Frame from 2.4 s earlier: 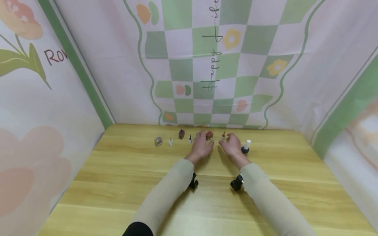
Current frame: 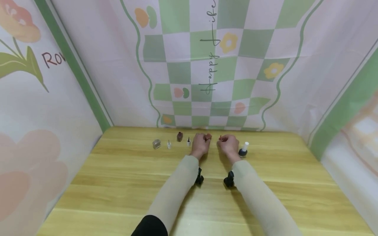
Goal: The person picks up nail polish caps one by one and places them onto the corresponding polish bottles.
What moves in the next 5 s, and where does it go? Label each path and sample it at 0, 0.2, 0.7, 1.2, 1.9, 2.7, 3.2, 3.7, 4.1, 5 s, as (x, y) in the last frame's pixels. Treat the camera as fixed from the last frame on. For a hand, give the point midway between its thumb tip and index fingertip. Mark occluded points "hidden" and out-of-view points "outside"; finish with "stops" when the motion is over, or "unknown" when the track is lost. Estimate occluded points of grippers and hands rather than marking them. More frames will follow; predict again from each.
reddish-pink nail polish bottle: (208, 137) (208, 137) (209, 139) (209, 143) (204, 147) (202, 150) (201, 151) stops
white cap with reddish brush: (220, 140) (221, 140) (222, 139) (220, 139) (220, 144) (218, 145) (218, 145) (218, 146) (217, 146) (214, 148)
left hand: (216, 140) (217, 141) (218, 142) (219, 146) (215, 149) (213, 152) (211, 153) stops
right hand: (227, 140) (227, 140) (227, 140) (227, 140) (226, 145) (225, 146) (225, 147) (225, 147) (225, 147) (222, 148)

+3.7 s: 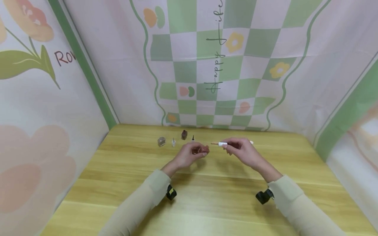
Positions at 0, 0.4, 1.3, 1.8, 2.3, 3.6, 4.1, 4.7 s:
white cap with reddish brush: (222, 144) (221, 144) (218, 146) (216, 148) (214, 149) (212, 152) stops
right hand: (230, 145) (230, 145) (227, 147) (224, 148) (222, 149) (222, 151) stops

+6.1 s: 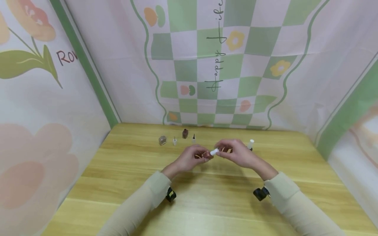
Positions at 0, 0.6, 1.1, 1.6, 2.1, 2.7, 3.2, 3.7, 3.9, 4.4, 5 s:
reddish-pink nail polish bottle: (207, 155) (207, 155) (207, 155) (207, 155) (210, 154) (214, 152) (214, 151) (215, 145) (216, 144) (216, 142) (219, 139)
white cap with reddish brush: (214, 151) (214, 153) (214, 153) (214, 152) (214, 150) (215, 147) (215, 146) (216, 140) (217, 138) (218, 136) (220, 134)
left hand: (218, 158) (217, 158) (217, 158) (217, 157) (219, 157) (222, 154) (223, 152) (224, 146) (224, 145) (225, 143) (227, 141)
right hand: (222, 151) (222, 152) (223, 154) (222, 153) (222, 151) (223, 148) (224, 147) (226, 141) (226, 139) (227, 136) (229, 134)

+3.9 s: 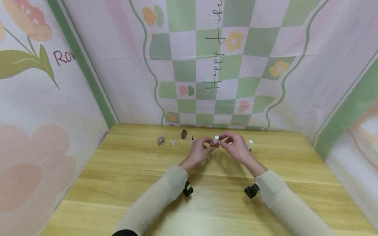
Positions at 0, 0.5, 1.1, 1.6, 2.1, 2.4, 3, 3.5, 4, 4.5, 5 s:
reddish-pink nail polish bottle: (215, 144) (215, 142) (217, 140) (220, 139) stops
white cap with reddish brush: (216, 139) (217, 137) (219, 135) (220, 134) stops
left hand: (223, 146) (223, 144) (226, 141) (227, 140) (228, 141) (228, 141) (226, 141) (222, 142) (213, 144) (202, 144) (196, 142)
right hand: (225, 140) (226, 137) (228, 134) (230, 134) (230, 135) (231, 135) (232, 134) (231, 134) (228, 136) (221, 141) (213, 142)

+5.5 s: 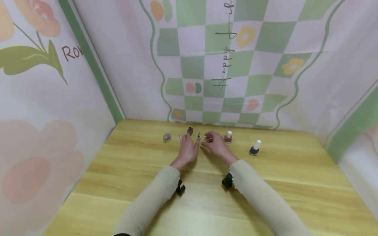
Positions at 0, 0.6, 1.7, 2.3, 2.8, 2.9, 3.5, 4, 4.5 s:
dark maroon nail polish bottle: (190, 131) (190, 131) (192, 131) (193, 131) (194, 131) (195, 131) (198, 134) (199, 135) (200, 139)
white cap with dark brush: (198, 138) (199, 138) (202, 139) (206, 140) (206, 141) (207, 141) (210, 143) (213, 143) (218, 146)
left hand: (201, 137) (200, 134) (198, 133) (200, 132) (202, 133) (202, 133) (205, 136) (207, 136) (207, 141)
right hand: (212, 139) (207, 136) (209, 138) (212, 140) (213, 141) (214, 141) (216, 142) (220, 144) (224, 146)

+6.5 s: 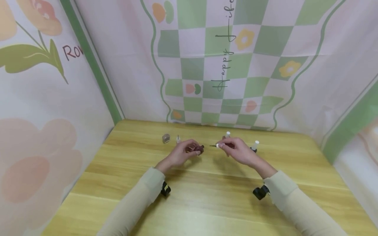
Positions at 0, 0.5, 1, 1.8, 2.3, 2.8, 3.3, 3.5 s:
white cap with dark brush: (220, 146) (218, 145) (217, 145) (215, 146) (215, 146) (214, 148) stops
right hand: (225, 145) (224, 145) (224, 144) (223, 145) (223, 146) (220, 148) stops

